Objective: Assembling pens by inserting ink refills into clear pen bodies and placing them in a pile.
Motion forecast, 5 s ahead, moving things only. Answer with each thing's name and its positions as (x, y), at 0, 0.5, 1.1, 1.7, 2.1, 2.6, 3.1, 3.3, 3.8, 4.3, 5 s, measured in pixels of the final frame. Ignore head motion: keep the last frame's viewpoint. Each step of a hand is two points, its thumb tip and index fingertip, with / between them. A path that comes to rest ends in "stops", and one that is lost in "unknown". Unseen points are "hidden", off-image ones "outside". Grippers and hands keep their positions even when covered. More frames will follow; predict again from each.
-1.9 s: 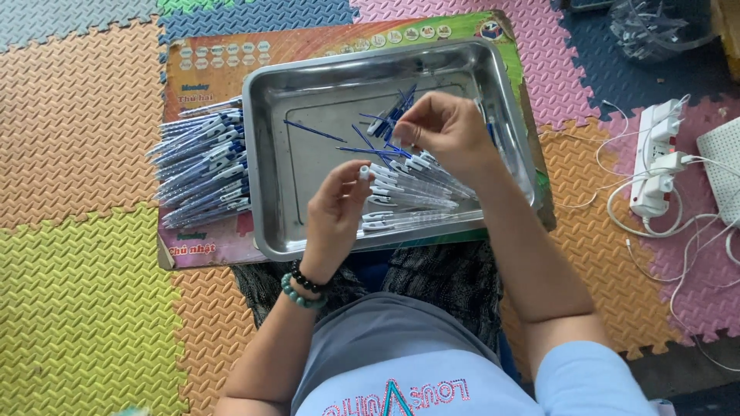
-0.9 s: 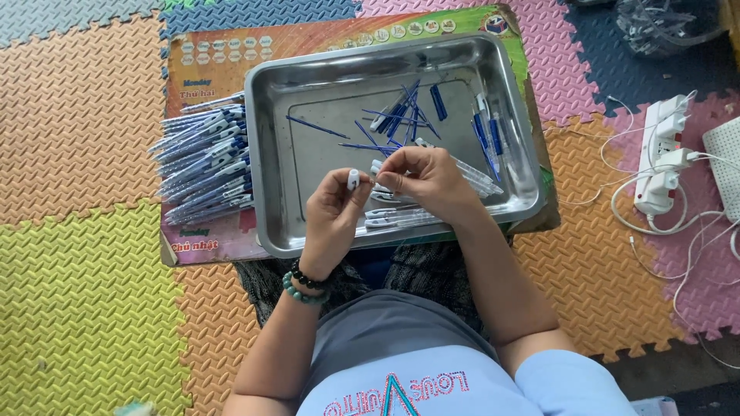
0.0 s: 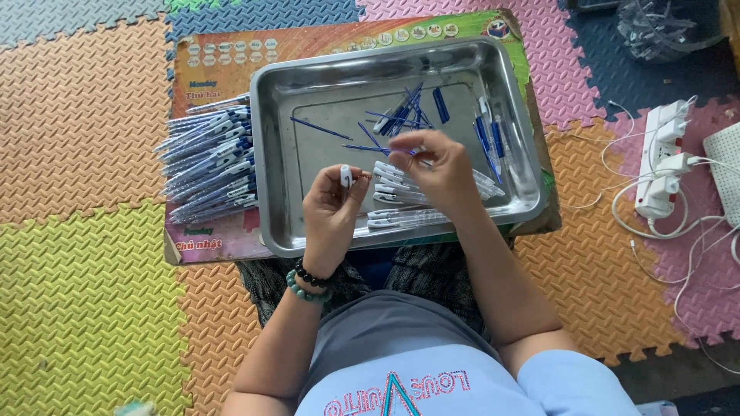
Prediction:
clear pen body with white clip: (346, 178) (364, 188) (363, 190) (347, 178) (349, 179) (353, 173) (360, 174) (360, 174) (351, 179) (356, 184) (371, 173)
blue ink refill: (368, 148) (368, 148) (368, 148) (361, 146) (363, 128) (373, 137) (373, 129) (366, 145) (351, 179) (356, 184) (371, 173)
left hand: (367, 179)/(362, 174) (371, 186)/(374, 165) (372, 189)/(370, 159) (345, 174)/(342, 153) (347, 176)/(347, 154) (354, 179)/(354, 155) (359, 184)/(362, 158) (359, 183)/(360, 156) (343, 175)/(320, 138) (344, 176)/(318, 139) (374, 169)/(355, 122)
right hand: (386, 158)/(390, 144) (389, 162)/(389, 151) (376, 170)/(371, 165) (378, 149)/(376, 149) (382, 120)/(378, 119) (399, 122)/(387, 117) (379, 133)/(371, 139) (368, 143)/(348, 150) (424, 104)/(425, 104) (424, 132)/(421, 132) (372, 127)/(370, 132)

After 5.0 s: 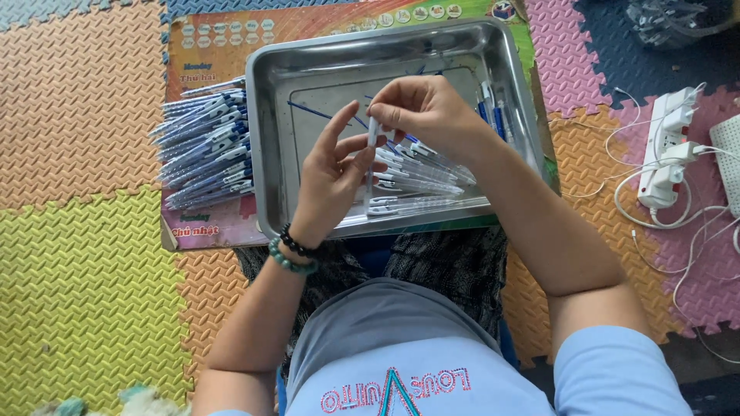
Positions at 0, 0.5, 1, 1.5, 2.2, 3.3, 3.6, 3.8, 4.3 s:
clear pen body with white clip: (370, 159) (353, 167) (345, 149) (373, 154) (372, 163) (374, 151) (372, 152) (366, 150) (355, 162)
blue ink refill: (370, 159) (449, 75) (436, 80) (412, 72) (407, 84) (374, 141) (371, 152) (366, 152) hidden
left hand: (374, 156)/(354, 106) (368, 145)/(378, 120) (350, 141)/(354, 115) (376, 155)/(387, 131) (376, 162)/(385, 139) (380, 144)/(384, 120) (378, 144)/(381, 120) (370, 145)/(375, 119) (360, 164)/(355, 142)
right hand: (371, 111)/(370, 117) (484, 37)/(477, 41) (465, 44)/(463, 46) (444, 33)/(445, 29) (436, 42)/(438, 38) (381, 85)/(385, 83) (379, 95)/(380, 102) (401, 69)/(407, 68) (447, 84)/(456, 84)

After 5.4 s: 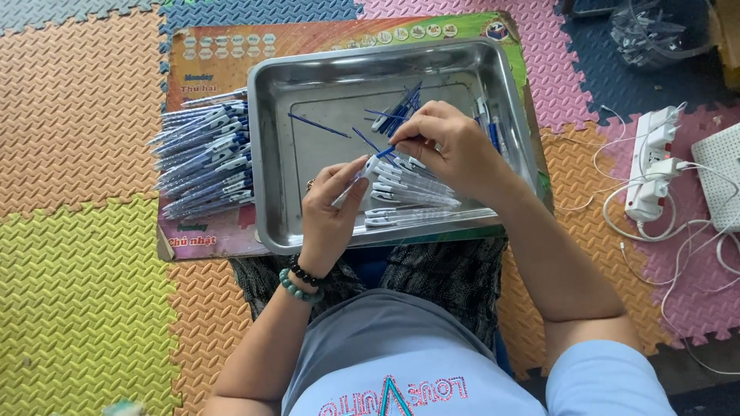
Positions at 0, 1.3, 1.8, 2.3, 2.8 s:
right hand: (397, 143)/(393, 137) (396, 138)/(391, 126) (399, 131)/(391, 121) (382, 140)/(379, 125) (382, 148)/(374, 142)

